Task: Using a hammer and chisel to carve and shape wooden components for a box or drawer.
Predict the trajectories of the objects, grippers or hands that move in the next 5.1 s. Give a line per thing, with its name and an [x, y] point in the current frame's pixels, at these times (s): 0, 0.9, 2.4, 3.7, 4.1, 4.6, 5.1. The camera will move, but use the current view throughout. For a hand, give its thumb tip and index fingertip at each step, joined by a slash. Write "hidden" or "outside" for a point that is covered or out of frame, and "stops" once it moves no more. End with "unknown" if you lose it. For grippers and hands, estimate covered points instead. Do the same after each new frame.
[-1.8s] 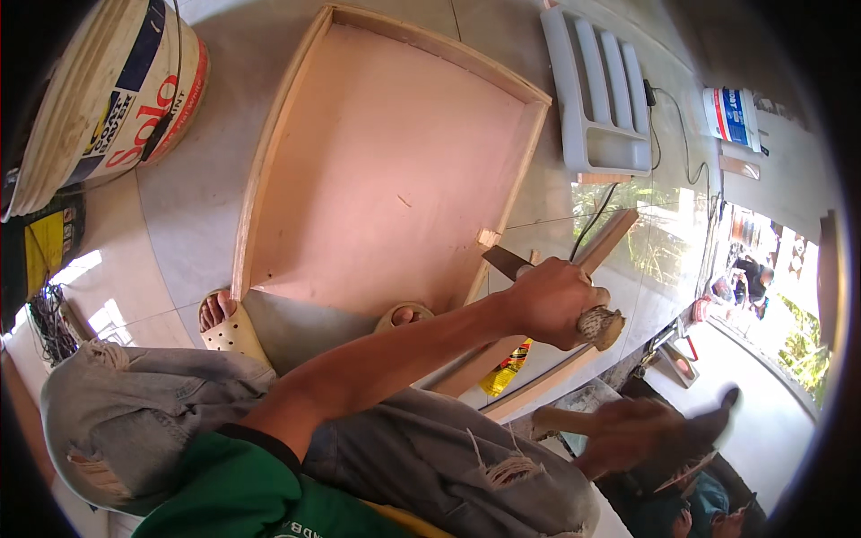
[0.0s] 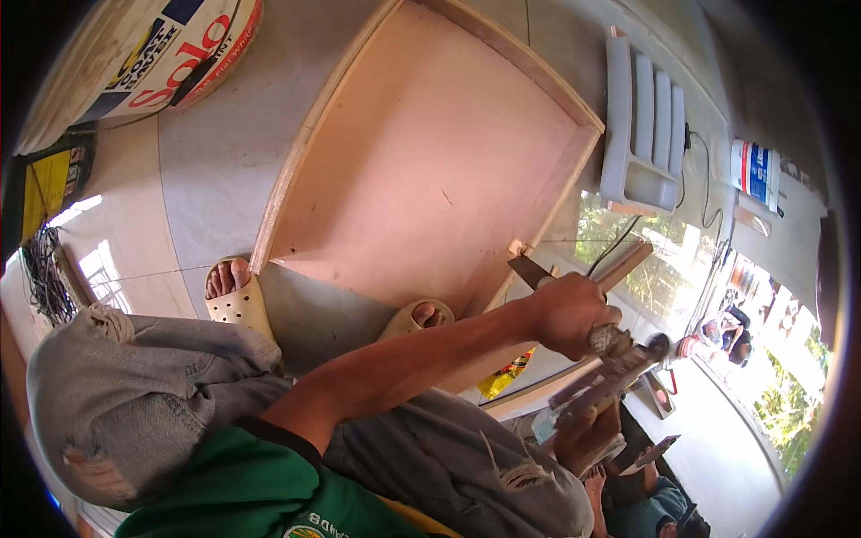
chisel with wrapped handle: [565, 307] [579, 296] [581, 299] [569, 301] [572, 302] [566, 302] [565, 299]
claw hammer with wooden handle: [592, 397] [638, 447] [670, 445] [631, 447] [636, 435] [628, 432] [586, 386]
left hand: [584, 350]/[596, 331] [601, 337]/[613, 311] [597, 336]/[605, 309] [587, 329]/[598, 311] [586, 333]/[600, 311] [582, 329]/[589, 311] [581, 329]/[585, 311]
right hand: [603, 395]/[596, 383] [584, 448]/[606, 427] [634, 434]/[655, 408] [585, 441]/[583, 440] [622, 437]/[608, 425] [623, 442]/[599, 438] [576, 385]/[575, 379]

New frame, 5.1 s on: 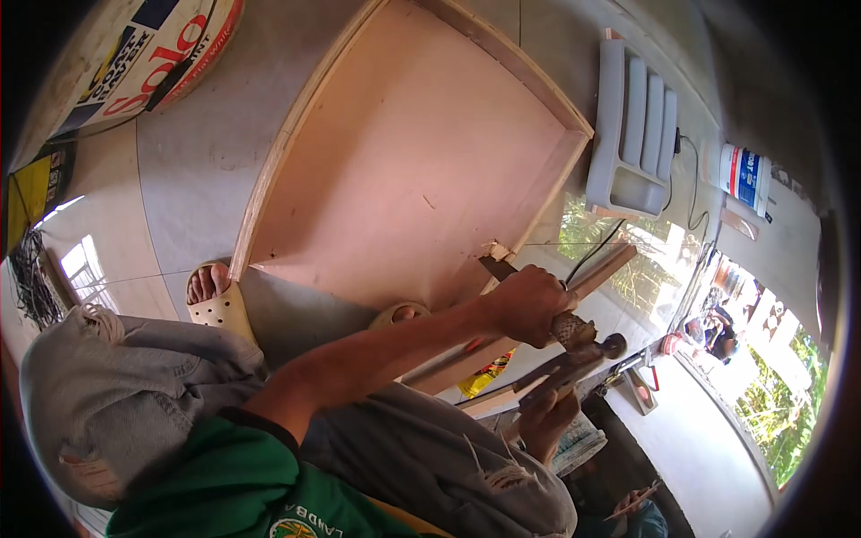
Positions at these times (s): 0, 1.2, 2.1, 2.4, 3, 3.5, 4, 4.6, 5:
chisel with wrapped handle: [535, 300] [525, 307] [480, 152] [569, 320] [517, 326] [513, 320] [508, 318] [483, 291] [485, 292]
claw hammer with wooden handle: [554, 394] [498, 385] [539, 335] stops
left hand: [552, 330]/[556, 312] [556, 315]/[541, 313] [545, 168]/[529, 151] [587, 332]/[588, 295] [492, 247]/[489, 234] [493, 234]/[483, 219] [491, 241]/[476, 232] [488, 236]/[472, 233] [471, 238]/[454, 229]
right hand: [547, 385]/[546, 377] [496, 325]/[489, 336] [518, 305]/[533, 305] [487, 323]/[522, 296] [492, 326]/[485, 334] [489, 319]/[484, 326] [487, 316]/[479, 323] [460, 295]/[468, 301] [459, 299]/[468, 299]

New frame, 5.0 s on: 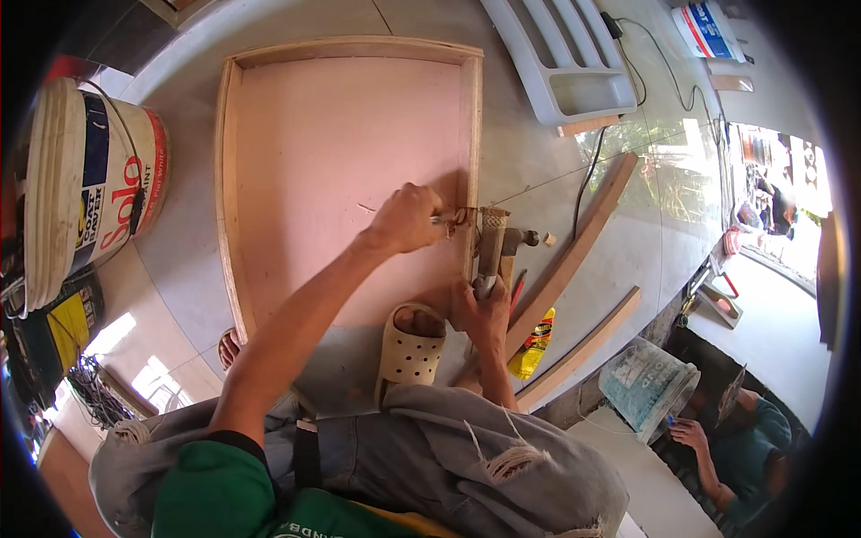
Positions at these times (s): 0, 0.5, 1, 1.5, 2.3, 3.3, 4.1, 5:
chisel with wrapped handle: [487, 266] [492, 263] [488, 262] [542, 291] [531, 283] [541, 235] [527, 258] [521, 281]
left hand: [442, 221]/[423, 220] [459, 220]/[456, 213] [359, 115]/[363, 116] [450, 221]/[441, 217] [554, 294]/[560, 232] [558, 258]/[564, 211] [551, 265]/[539, 235] [543, 294]/[539, 271]
right hand: [461, 284]/[476, 281] [467, 278]/[484, 284] [462, 279]/[477, 283] [514, 284]/[511, 297] [575, 327]/[596, 302] [598, 185]/[586, 199] [551, 291]/[548, 267] [539, 320]/[536, 278]

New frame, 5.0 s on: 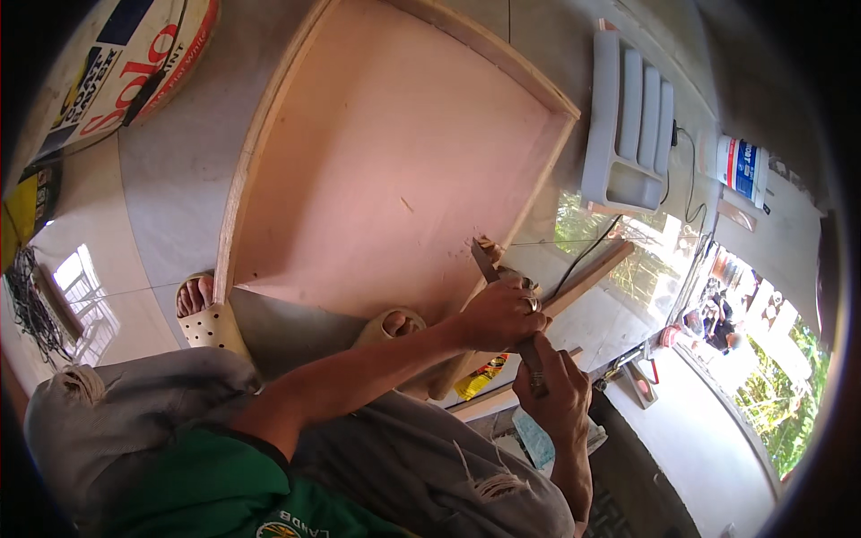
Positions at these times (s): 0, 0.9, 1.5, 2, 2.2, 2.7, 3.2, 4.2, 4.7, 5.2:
chisel with wrapped handle: [518, 330] [541, 321] [538, 306] [535, 268] [499, 170] [517, 212] [507, 209] [534, 246] hidden hidden
claw hammer with wooden handle: [485, 330] [485, 330] [485, 330] [485, 330] [485, 330] [484, 342] [537, 371] [615, 414] [634, 376] [617, 385]
left hand: [527, 344]/[533, 324] [543, 341]/[553, 323] [552, 343]/[559, 319] [546, 287]/[541, 275] [540, 178]/[527, 178] [546, 240]/[535, 225] [535, 226]/[522, 227] [559, 263]/[546, 265] [527, 241]/[531, 217] [522, 244]/[528, 219]
right hand: [526, 370]/[540, 337] [541, 376]/[549, 340] [554, 348]/[553, 329] [641, 327]/[640, 284] [530, 321]/[546, 312] [485, 306]/[495, 307] [514, 327]/[525, 327] [577, 344]/[586, 338] [618, 407]/[707, 373] [605, 374]/[639, 337]

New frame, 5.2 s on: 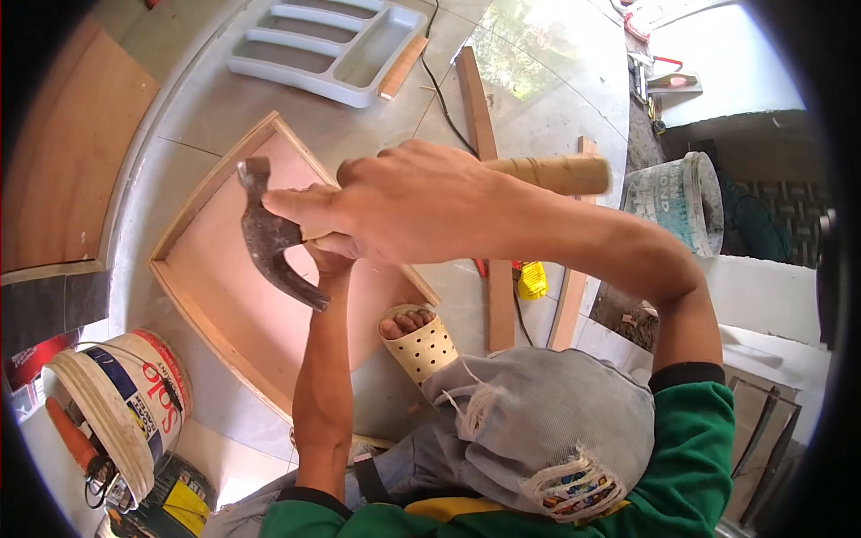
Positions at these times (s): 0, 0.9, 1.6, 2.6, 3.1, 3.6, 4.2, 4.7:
chisel with wrapped handle: hidden hidden hidden hidden [314, 226] [322, 222] [254, 281] [280, 312]
claw hammer with wooden handle: [390, 199] [328, 205] [377, 209] [354, 212] [389, 212] [374, 196] [444, 217] [439, 228]
left hand: [344, 206]/[322, 196] [345, 209]/[325, 195] [355, 208]/[337, 188] [356, 216]/[345, 190] [357, 213]/[348, 188] [360, 209]/[350, 190] [269, 246]/[263, 266] [281, 284]/[273, 289]
right hand: [316, 242]/[275, 205] [305, 241]/[224, 133] [329, 247]/[273, 184] [334, 238]/[293, 163] [347, 226]/[317, 157] [360, 216]/[332, 161] [420, 202]/[423, 173] [386, 188]/[377, 168]

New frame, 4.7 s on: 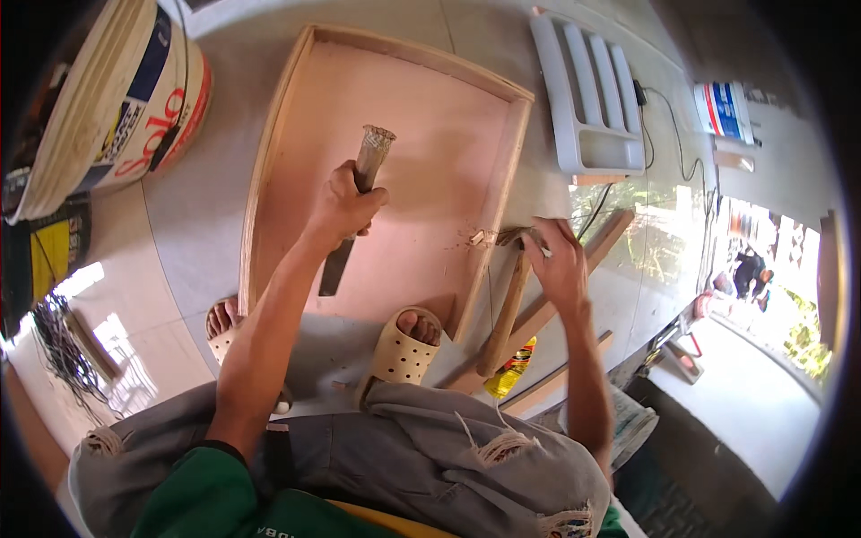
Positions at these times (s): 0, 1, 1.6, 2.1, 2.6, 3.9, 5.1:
chisel with wrapped handle: [354, 208] [311, 238] [313, 237] [311, 235] [310, 235] [308, 233] [311, 180]
left hand: [386, 194]/[371, 187] [334, 218]/[325, 221] [334, 217]/[325, 215] [334, 213]/[323, 219] [333, 214]/[322, 216] [332, 214]/[318, 218] [347, 154]/[328, 157]
right hand: [531, 241]/[540, 223] [476, 220]/[476, 211] [485, 237]/[479, 228] [477, 239]/[475, 224] [470, 218]/[464, 205] [456, 240]/[451, 236] [654, 370]/[656, 369]

